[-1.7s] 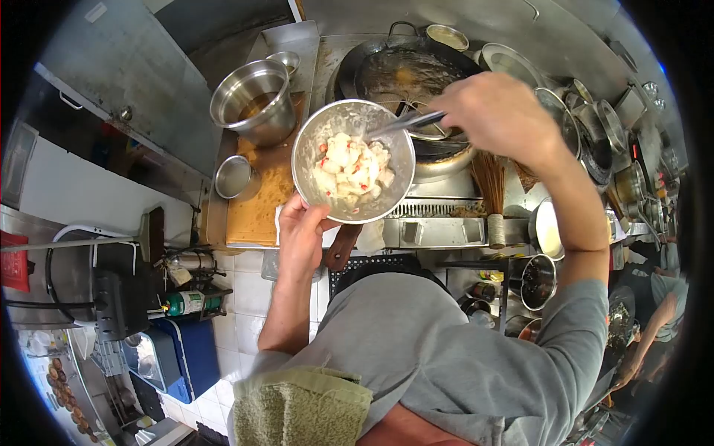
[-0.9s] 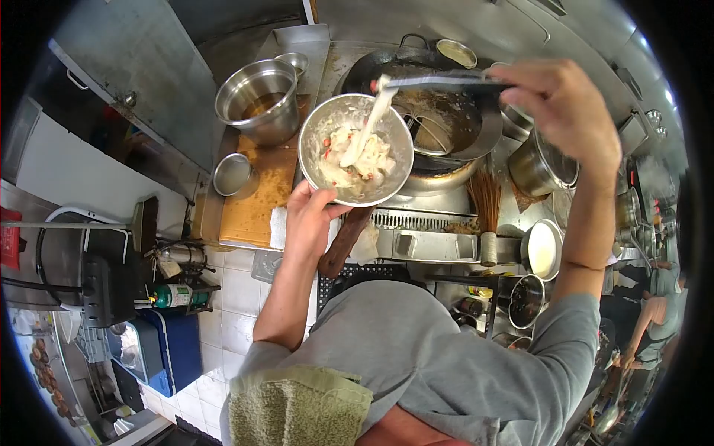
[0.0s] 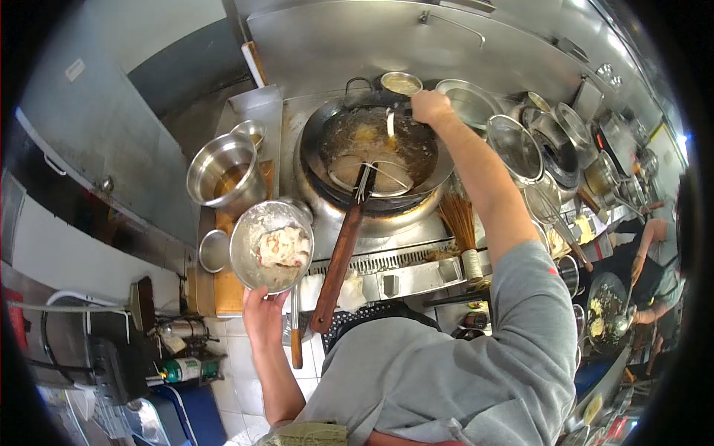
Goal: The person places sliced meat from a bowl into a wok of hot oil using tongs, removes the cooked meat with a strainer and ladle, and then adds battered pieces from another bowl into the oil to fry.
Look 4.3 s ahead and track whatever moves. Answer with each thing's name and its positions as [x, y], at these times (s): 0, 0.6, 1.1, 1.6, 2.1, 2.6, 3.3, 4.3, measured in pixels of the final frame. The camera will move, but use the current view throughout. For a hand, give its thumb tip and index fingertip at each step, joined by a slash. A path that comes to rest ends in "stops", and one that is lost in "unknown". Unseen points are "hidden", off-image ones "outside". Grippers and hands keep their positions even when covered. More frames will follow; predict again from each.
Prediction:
steel mixing bowl with batter: [272, 248] [271, 235] [302, 221] [304, 213] [286, 237] [302, 233] [312, 229] [273, 252]
metal tongs with black grips: [406, 107] [447, 66] [339, 194] [436, 63] [438, 114] [338, 219] [344, 209] [358, 114]
battered strip: hidden hidden [298, 214] [367, 91] hidden hidden hidden hidden
left hand: [265, 288]/[260, 266] [256, 274]/[257, 257] [282, 261]/[286, 249] [289, 253]/[287, 236] [271, 279]/[267, 259] [285, 277]/[286, 263] [294, 268]/[295, 258] [266, 292]/[262, 274]
right hand: [422, 110]/[423, 105] [473, 75]/[471, 65] [381, 188]/[383, 178] [486, 75]/[480, 66] [456, 115]/[455, 110] [378, 206]/[375, 197] [388, 198]/[380, 186] [365, 105]/[372, 102]

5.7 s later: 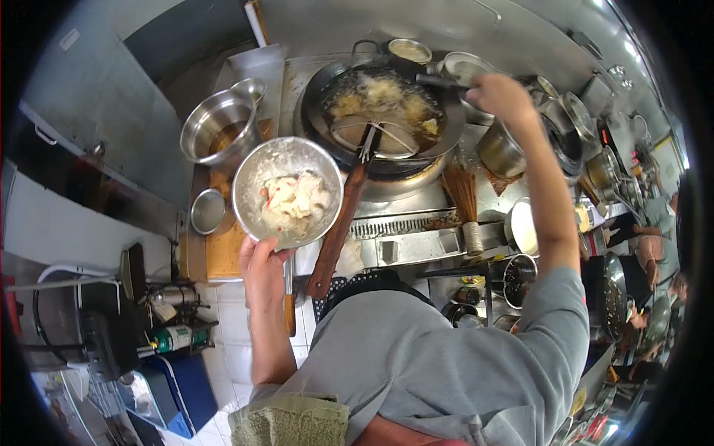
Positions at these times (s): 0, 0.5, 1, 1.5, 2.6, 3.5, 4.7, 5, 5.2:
steel mixing bowl with batter: [288, 192] [310, 180] [317, 167] [306, 171] [325, 183] [305, 184] [321, 185] [328, 182] [326, 196]
metal tongs with black grips: [444, 83] [360, 158] [371, 126] [445, 35] [376, 124] [369, 43] [376, 107] [461, 36] [452, 61]
battered strip: hidden hidden [317, 146] [405, 55] hidden hidden hidden hidden hidden
battered strip: hidden hidden hidden hidden hidden hidden [309, 139] [401, 51] [425, 77]
left hand: [272, 239]/[270, 218] [292, 225]/[294, 209] [299, 207]/[302, 196] [286, 215]/[284, 194] [299, 222]/[299, 218] [285, 225]/[284, 206] [296, 225]/[300, 215] [304, 228]/[303, 208] [307, 248]/[299, 224]
right hand: [474, 94]/[477, 86] [406, 152]/[402, 141] [414, 118]/[407, 108] [466, 41]/[462, 31] [417, 126]/[407, 110] [394, 43]/[391, 36] [429, 106]/[422, 88] [499, 47]/[494, 36] [475, 61]/[470, 56]

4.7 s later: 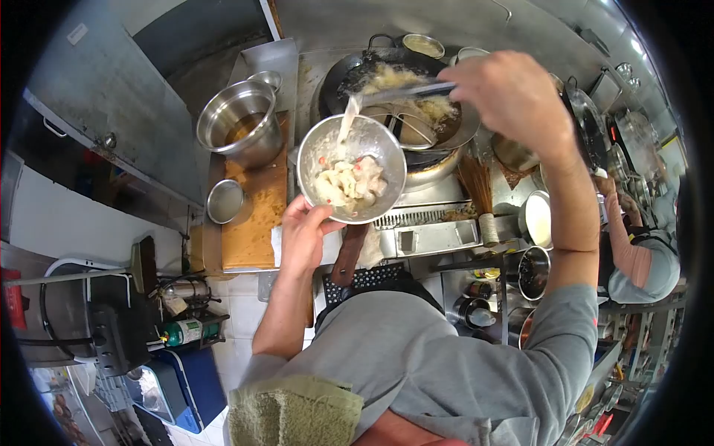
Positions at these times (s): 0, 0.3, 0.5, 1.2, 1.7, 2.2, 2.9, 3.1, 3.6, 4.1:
steel mixing bowl with batter: [351, 168] [359, 165] [357, 179] [376, 166] [403, 173] [383, 181] [397, 173] [422, 181] [430, 165] [388, 172]
metal tongs with black grips: [413, 91] [485, 31] [471, 55] [480, 96] [471, 141] [488, 73] [497, 132] [463, 168] [466, 141] [502, 60]
battered strip: [348, 119] [431, 42] [446, 70] hidden hidden hidden hidden hidden hidden hidden
battered strip: hidden hidden hidden hidden [414, 166] [454, 76] hidden hidden hidden hidden
battered strip: hidden hidden hidden hidden hidden hidden hidden hidden [423, 164] [464, 72]
left hand: [327, 207]/[330, 197] [336, 209]/[334, 190] [340, 229]/[330, 206] [354, 215]/[355, 204] [372, 215]/[371, 213] [359, 227]/[359, 217] [372, 216]/[370, 221] [389, 221]/[386, 224] [404, 205]/[406, 202] [375, 218]/[362, 195]
right hand: [461, 92]/[454, 76] [519, 42]/[514, 33] [493, 55]/[488, 51] [521, 101]/[510, 78] [513, 143]/[506, 127] [513, 81]/[509, 73] [530, 141]/[523, 120] [497, 172]/[487, 155] [498, 136]/[488, 124] [529, 69]/[523, 57]

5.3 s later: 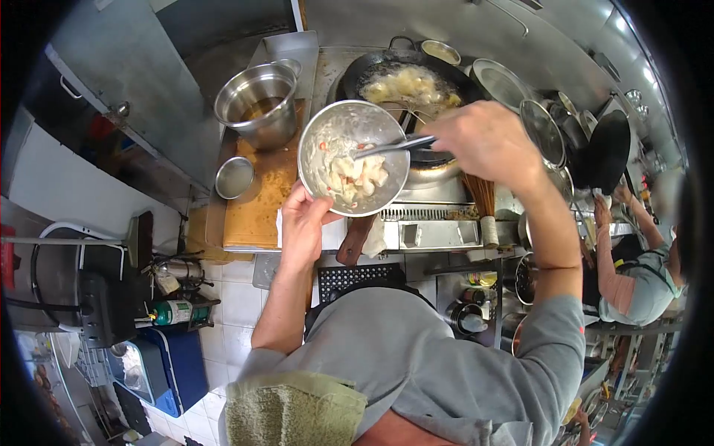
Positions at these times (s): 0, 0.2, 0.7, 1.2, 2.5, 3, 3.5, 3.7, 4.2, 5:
steel mixing bowl with batter: [354, 158] [354, 150] [353, 157] [349, 170] [368, 154] [368, 153] [379, 159] [398, 159] [405, 137] [398, 125]
metal tongs with black grips: [399, 145] [457, 70] [498, 89] [488, 39] [485, 114] [461, 136] [465, 143] [441, 158] [484, 122] [514, 88]
battered strip: [355, 163] [394, 105] [470, 98] hidden hidden hidden hidden hidden hidden hidden
battered strip: hidden hidden hidden hidden hidden hidden hidden [411, 177] [435, 140] [447, 95]
left hand: [329, 198]/[329, 197] [331, 189]/[332, 181] [326, 200]/[328, 185] [322, 215]/[324, 199] [337, 193]/[338, 183] [336, 190]/[339, 184] [353, 198]/[351, 201] [366, 195]/[365, 196] [375, 177]/[379, 168] [376, 159]/[379, 146]
right hand: [444, 143]/[441, 130] [506, 85]/[498, 68] [515, 99]/[514, 94] [503, 55]/[509, 52] [505, 117]/[505, 113] [499, 146]/[492, 126] [509, 161]/[507, 140] [488, 171]/[483, 154] [518, 140]/[514, 120] [549, 106]/[547, 89]

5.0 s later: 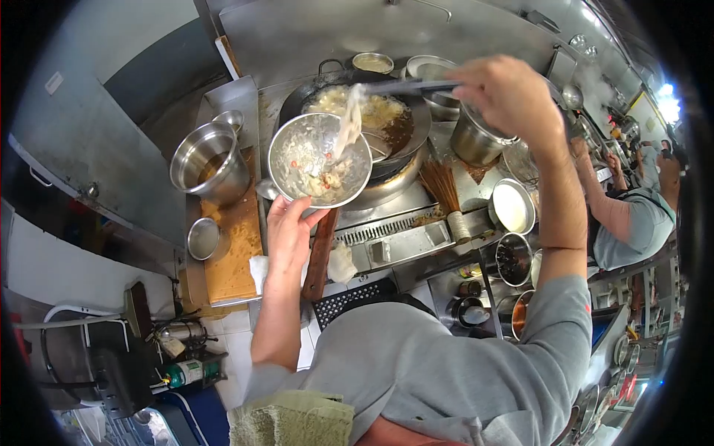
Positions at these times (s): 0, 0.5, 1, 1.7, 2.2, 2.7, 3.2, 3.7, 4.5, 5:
steel mixing bowl with batter: [320, 161] [301, 176] [252, 211] [298, 181] [291, 185] [269, 195] [283, 192] [247, 213] [369, 280] [438, 306]
metal tongs with black grips: [417, 86] [385, 48] [380, 21] [340, 150] [415, 86] [378, 102] [311, 179] [406, 111] [441, 151] [519, 313]
battered strip: [350, 119] [351, 78] hidden hidden hidden hidden hidden hidden hidden hidden
battered strip: hidden hidden hidden [303, 180] [379, 106] hidden hidden hidden hidden hidden
left hand: [307, 199]/[307, 186] [286, 218]/[283, 197] [244, 255]/[241, 239] [285, 227]/[284, 221] [281, 224]/[278, 210] [265, 241]/[262, 236] [275, 238]/[275, 234] [241, 257]/[238, 243] [345, 325]/[349, 314] [416, 325]/[421, 320]
right hand: [460, 91]/[454, 73] [407, 49]/[406, 42] [402, 33]/[407, 26] [388, 140]/[380, 131] [444, 92]/[442, 82] [420, 115]/[414, 92] [356, 167]/[348, 155] [434, 114]/[432, 107] [448, 174]/[444, 176] [516, 321]/[493, 310]

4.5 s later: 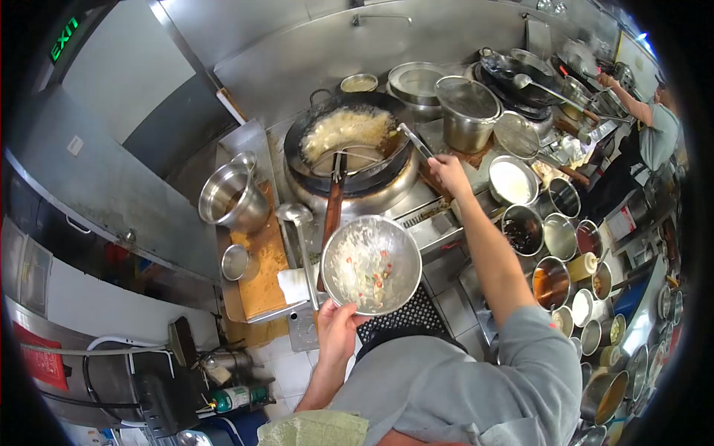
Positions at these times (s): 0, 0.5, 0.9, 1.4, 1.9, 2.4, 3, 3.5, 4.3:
steel mixing bowl with batter: [371, 265] [449, 286] [491, 373] outside outside outside outside outside hidden
metal tongs with black grips: [418, 144] [506, 266] [510, 407] outside outside [483, 353] [237, 273] [241, 265] [235, 276]
left hand: [352, 305]/[354, 294] [426, 304]/[431, 299] [481, 365]/[485, 366] outside outside [486, 396]/[489, 381] [236, 286]/[225, 288] [241, 278]/[231, 273] [321, 342]/[306, 333]
right hand: [433, 162]/[431, 166] [524, 283]/[499, 276] [522, 422]/[518, 399] outside outside [473, 402]/[487, 381] [443, 354]/[445, 346] [517, 319]/[516, 312] [517, 144]/[507, 139]

